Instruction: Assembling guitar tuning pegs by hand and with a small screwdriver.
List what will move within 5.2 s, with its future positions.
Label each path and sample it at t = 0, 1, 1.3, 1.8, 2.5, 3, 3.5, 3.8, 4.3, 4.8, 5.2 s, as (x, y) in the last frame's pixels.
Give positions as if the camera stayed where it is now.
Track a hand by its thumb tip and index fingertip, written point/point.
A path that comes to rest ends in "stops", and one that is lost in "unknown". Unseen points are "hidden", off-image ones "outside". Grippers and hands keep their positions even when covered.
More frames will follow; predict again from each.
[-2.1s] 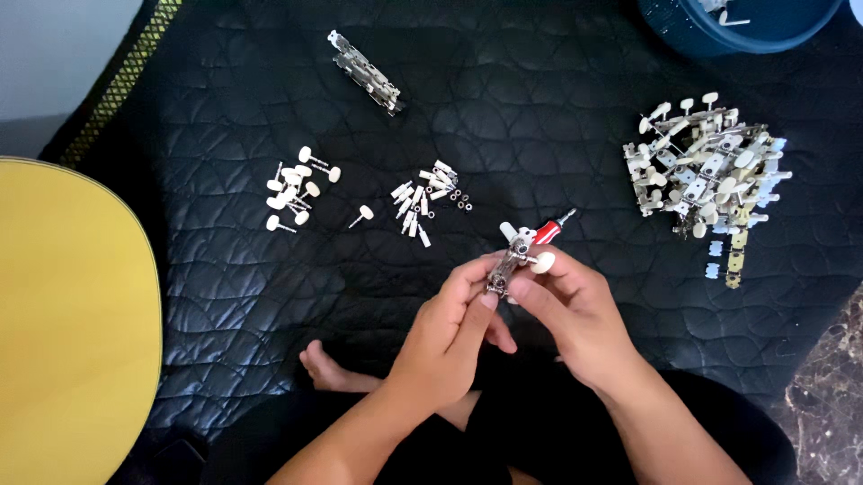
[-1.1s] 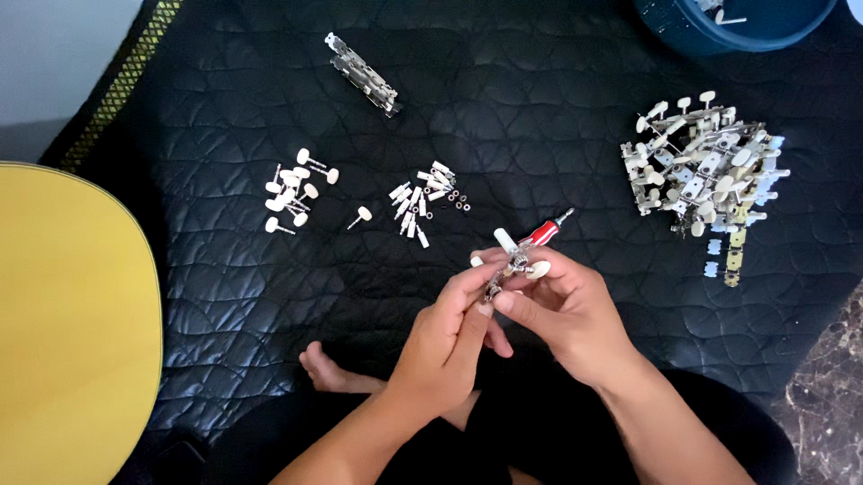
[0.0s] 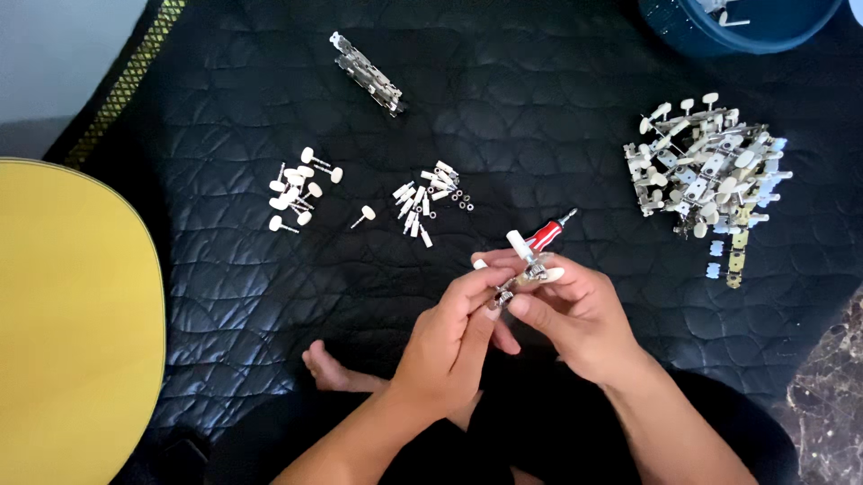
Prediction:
metal tuner plate with white pegs: (519, 280) (513, 267) (515, 265) (513, 266) (518, 273) (529, 281) (525, 277) (529, 280) (529, 284) (511, 269) (500, 266)
left hand: (491, 308)/(509, 273) (490, 300)/(505, 266) (493, 300)/(508, 268) (492, 300)/(507, 266) (495, 305)/(510, 270) (504, 313)/(523, 284) (500, 310)/(516, 280) (502, 313)/(520, 283) (501, 315)/(520, 285) (492, 304)/(511, 271) (486, 299)/(506, 267)
right hand: (514, 301)/(494, 280) (515, 285)/(511, 284) (515, 286)/(515, 285) (517, 292)/(511, 286) (519, 294)/(530, 285) (522, 302)/(526, 238) (525, 305)/(520, 240) (518, 309)/(521, 241) (524, 308)/(502, 286) (533, 305)/(509, 293) (538, 295)/(516, 270)

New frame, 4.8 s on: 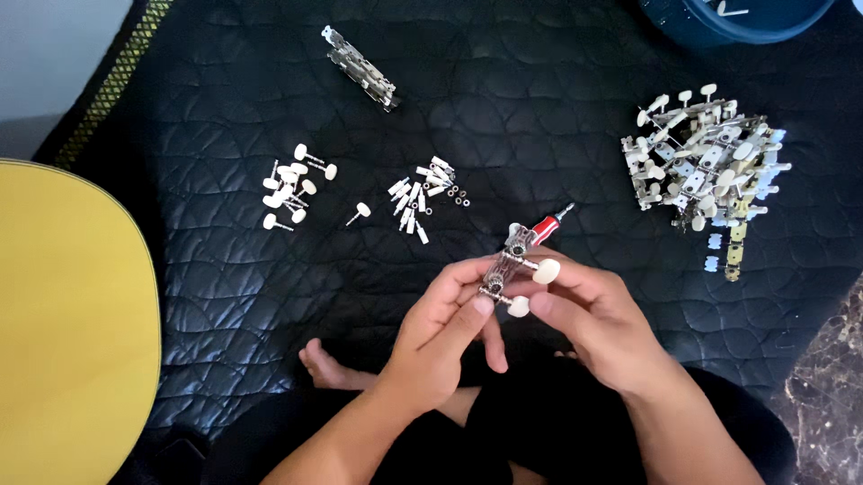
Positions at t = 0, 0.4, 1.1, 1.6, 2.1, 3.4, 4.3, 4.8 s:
metal tuner plate with white pegs: (507, 265) (495, 262) (504, 269) (510, 274) (514, 276) (508, 261) (520, 271) (467, 219)
left hand: (487, 301)/(506, 267) (481, 295)/(501, 263) (486, 302)/(501, 265) (489, 305)/(504, 271) (486, 307)/(503, 272) (486, 296)/(499, 258) (498, 308)/(517, 264) (456, 255)/(465, 224)
right hand: (529, 301)/(505, 289) (534, 291)/(511, 266) (513, 318)/(533, 238) (507, 308)/(533, 251) (502, 309)/(530, 246) (511, 288)/(512, 275) (518, 303)/(502, 294) (547, 247)/(554, 231)

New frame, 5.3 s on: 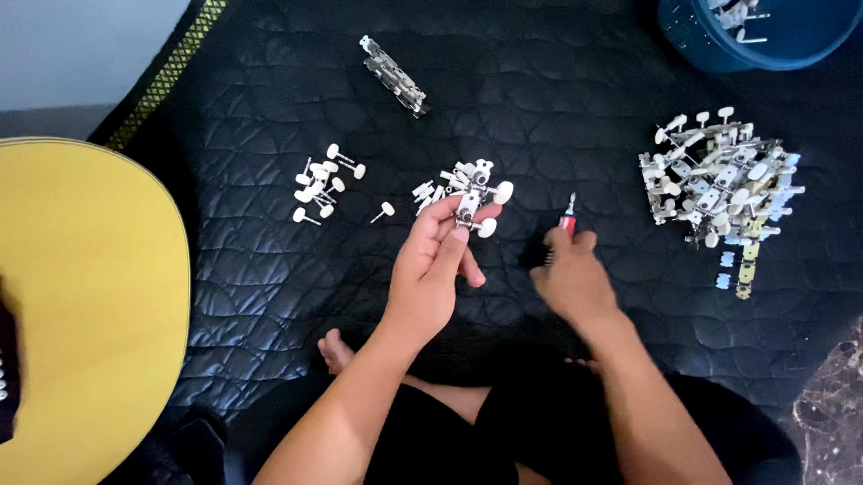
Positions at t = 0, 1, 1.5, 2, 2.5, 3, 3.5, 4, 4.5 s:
stars-and-stripes screwdriver: (565, 230) (510, 268) (512, 270) (521, 274) (530, 270) (527, 269) (527, 267) (535, 269) (518, 266)
left hand: (456, 232)/(466, 201) (458, 233)/(466, 204) (461, 238)/(468, 205) (460, 240)/(474, 208) (457, 240)/(473, 207) (450, 239)/(462, 204) (447, 242)/(459, 208) (447, 239)/(463, 206) (435, 233)/(448, 199)
right hand: (538, 269)/(549, 246) (529, 299)/(531, 278) (533, 298)/(534, 279) (533, 310)/(548, 277) (532, 302)/(553, 267) (530, 297)/(542, 260) (534, 292)/(537, 260) (556, 284)/(567, 253) (526, 299)/(547, 259)

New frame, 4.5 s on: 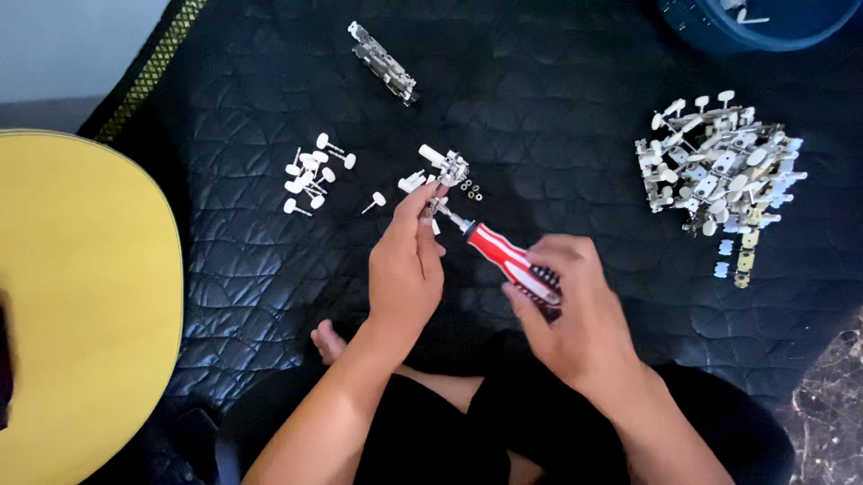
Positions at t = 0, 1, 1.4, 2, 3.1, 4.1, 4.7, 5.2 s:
metal tuner plate with white pegs: (444, 186) (459, 198) (448, 191) (449, 196) (466, 205) (443, 189) (436, 188) (445, 196)
stars-and-stripes screwdriver: (500, 253) (524, 244) (508, 246) (509, 251) (507, 262) (504, 242) (484, 254) (495, 253)
left hand: (422, 222)/(435, 187) (437, 226)/(448, 191) (436, 224)/(443, 190) (431, 224)/(441, 189) (443, 230)/(455, 197) (429, 220)/(445, 185) stops
right hand: (515, 288)/(536, 247) (561, 266)/(572, 227) (528, 289)/(555, 237) (538, 281)/(553, 237) (518, 303)/(546, 250) (517, 282)/(529, 239) (501, 291)/(510, 253) (503, 283)/(513, 248)

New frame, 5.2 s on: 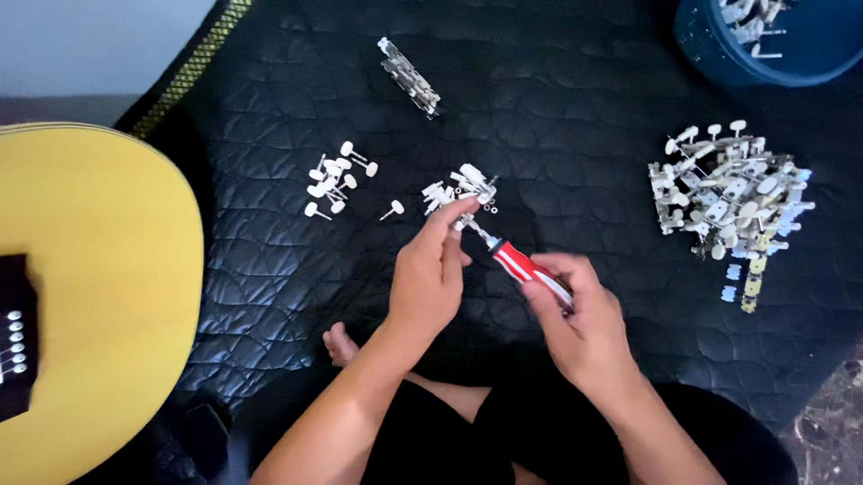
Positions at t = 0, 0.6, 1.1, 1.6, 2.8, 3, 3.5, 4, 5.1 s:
metal tuner plate with white pegs: (473, 206) (472, 210) (477, 217) (480, 218) (541, 251) (541, 249) (538, 249) (540, 241) (537, 240)
stars-and-stripes screwdriver: (518, 264) (514, 267) (516, 272) (521, 265) hidden hidden hidden (566, 248) (566, 248)
left hand: (453, 233)/(473, 200) (451, 235)/(474, 202) (456, 239)/(479, 204) (459, 243)/(478, 209) (508, 270)/(532, 242) (508, 269)/(532, 240) (506, 272)/(532, 239) (509, 270)/(532, 233) (502, 267)/(528, 233)
right hand: (525, 293)/(536, 260) (517, 288)/(527, 267) (517, 288)/(519, 266) (515, 277)/(517, 262) (533, 265)/(537, 259) (537, 262)/(535, 258) (539, 266)/(538, 262) (544, 270)/(533, 286) (545, 265)/(527, 274)

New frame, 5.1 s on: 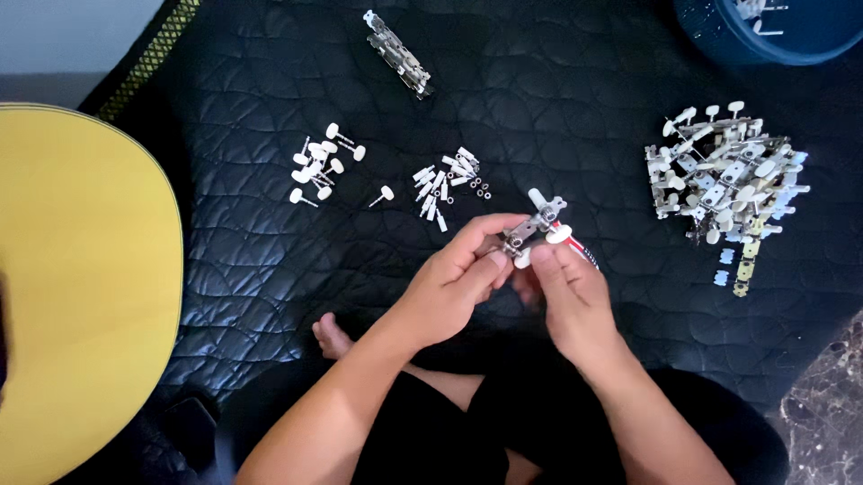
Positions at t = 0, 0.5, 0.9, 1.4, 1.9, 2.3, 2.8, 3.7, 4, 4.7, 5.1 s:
metal tuner plate with white pegs: (531, 228) (520, 222) (520, 221) (493, 228) (488, 219) (478, 184) (485, 191) (482, 194) (486, 201) (471, 192) (467, 187)
stars-and-stripes screwdriver: (574, 247) (574, 247) (574, 247) (563, 237) (564, 228) (599, 239) (539, 258) (527, 265) (527, 269) (528, 256) (524, 255)
left hand: (495, 257)/(522, 220) (491, 252)/(514, 212) (499, 251)/(514, 217) (471, 241)/(487, 220) (462, 242)/(478, 215) (460, 223)/(465, 186) (463, 223)/(478, 185) (464, 224)/(481, 190) (467, 223)/(487, 188) (453, 216)/(472, 182) (449, 214)/(464, 179)
right hand: (539, 253)/(521, 262) (520, 263)/(523, 242) (528, 255)/(508, 260) (557, 281)/(575, 248) (577, 253)/(587, 239) (578, 264)/(616, 226) (551, 288)/(557, 253) (523, 308)/(549, 264) (536, 289)/(541, 261) (525, 290)/(549, 259) (530, 289)/(556, 259)

